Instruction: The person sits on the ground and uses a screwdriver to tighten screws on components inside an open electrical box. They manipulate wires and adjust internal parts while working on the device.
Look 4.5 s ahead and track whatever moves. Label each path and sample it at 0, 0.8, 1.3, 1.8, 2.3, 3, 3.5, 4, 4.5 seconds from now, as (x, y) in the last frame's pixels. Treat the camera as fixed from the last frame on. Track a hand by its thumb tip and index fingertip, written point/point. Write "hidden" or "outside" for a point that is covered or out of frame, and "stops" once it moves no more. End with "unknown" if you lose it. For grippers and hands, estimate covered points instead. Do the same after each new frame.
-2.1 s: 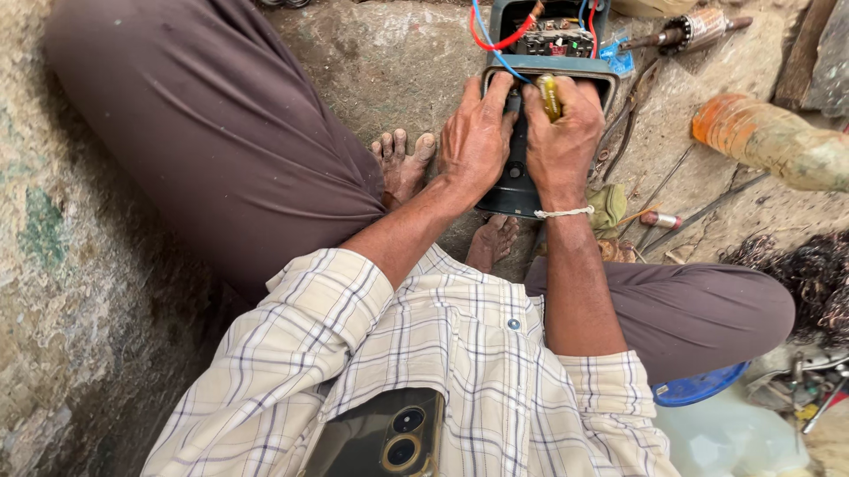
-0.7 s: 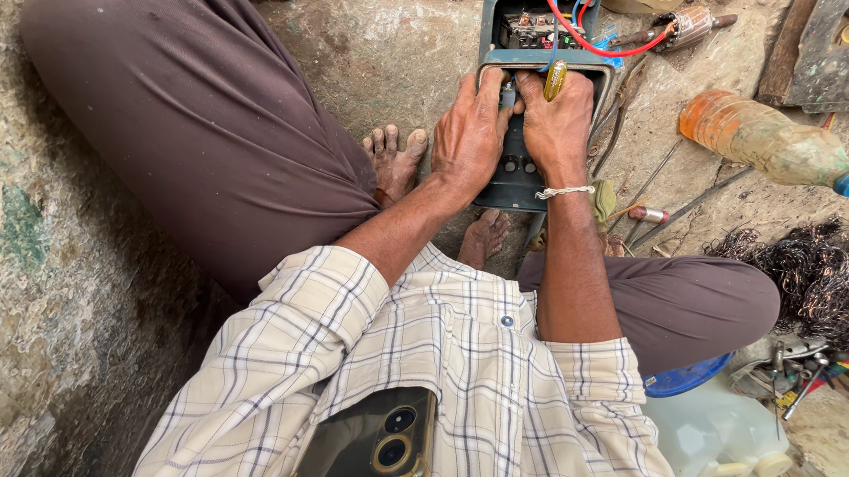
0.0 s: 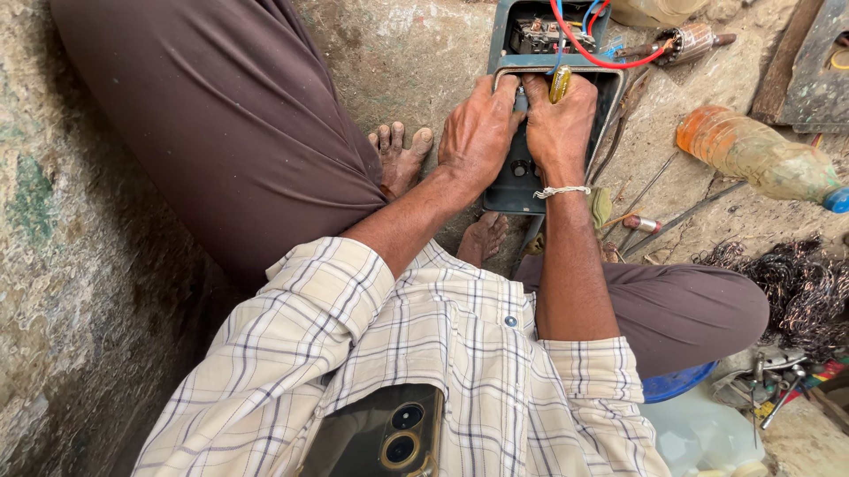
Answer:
yellow-handled screwdriver: (558, 85) (562, 86) (568, 84) (566, 84) (566, 87) (558, 94) (583, 104) (565, 97) (595, 162)
grey-blue electrical box cover: (533, 136) (532, 137) (532, 137) (537, 135) (538, 137) (534, 148) (552, 143) stops
blue wire: (560, 29) (563, 23) (573, 18) (568, 13) (562, 7) (541, 12) (563, 20) (554, 24) (570, 16)
left hand: (522, 115)/(510, 86) (513, 111)/(511, 87) (512, 103)/(507, 77) (527, 107)/(511, 39) (528, 111)/(512, 44) (523, 115)/(520, 48) (539, 110)/(561, 46) (541, 111)/(555, 52) (549, 114)/(548, 54)
right hand: (525, 71)/(538, 93) (524, 74)/(531, 81) (525, 76)/(530, 83) (525, 73)/(533, 77) (527, 80)/(529, 81) (529, 90)/(535, 92) (558, 92)/(556, 105) (547, 87)/(558, 107) (618, 117)/(606, 121)

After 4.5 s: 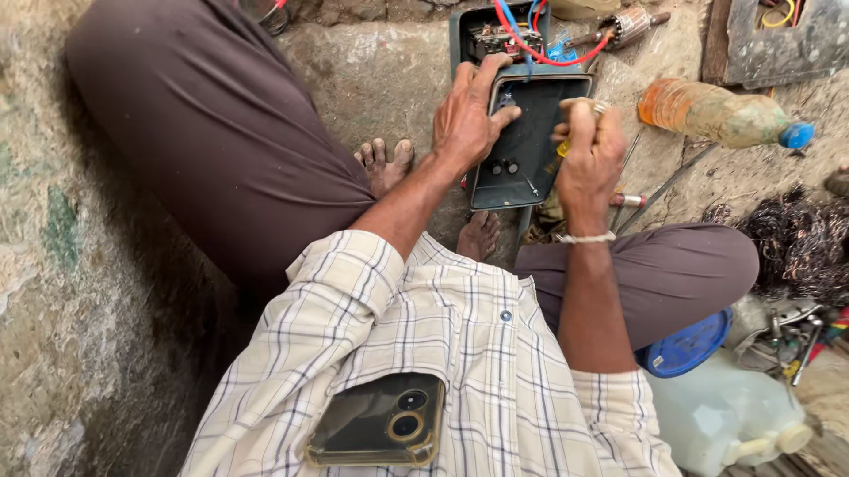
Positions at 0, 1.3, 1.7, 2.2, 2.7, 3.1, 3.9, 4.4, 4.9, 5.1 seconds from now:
yellow-handled screwdriver: (564, 146) (523, 110) (534, 111) (533, 109) (527, 103) (523, 103) (533, 106) (525, 102) stops
right hand: (576, 102)/(566, 107) (543, 142)/(527, 112) (534, 120)/(543, 100) (530, 122)/(545, 101) (530, 108)/(555, 111) (526, 114)/(537, 109) (528, 114)/(533, 91) (530, 99)/(534, 99) (531, 107)/(535, 105) (530, 109)/(537, 102)

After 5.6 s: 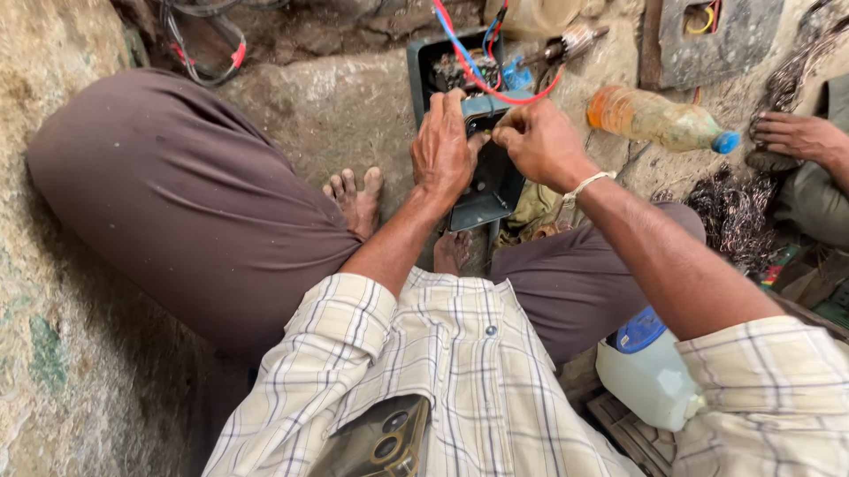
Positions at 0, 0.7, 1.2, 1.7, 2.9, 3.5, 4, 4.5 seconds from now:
yellow-handled screwdriver: (495, 133) (492, 135) (507, 139) (515, 141) (506, 134) (503, 131) (500, 125) hidden
right hand: (502, 134)/(502, 131) (504, 145)/(502, 137) (506, 147)/(508, 127) (513, 155)/(522, 133) (520, 148)/(498, 119) (513, 144)/(499, 124) (500, 136)/(498, 129) (508, 152)/(495, 128)

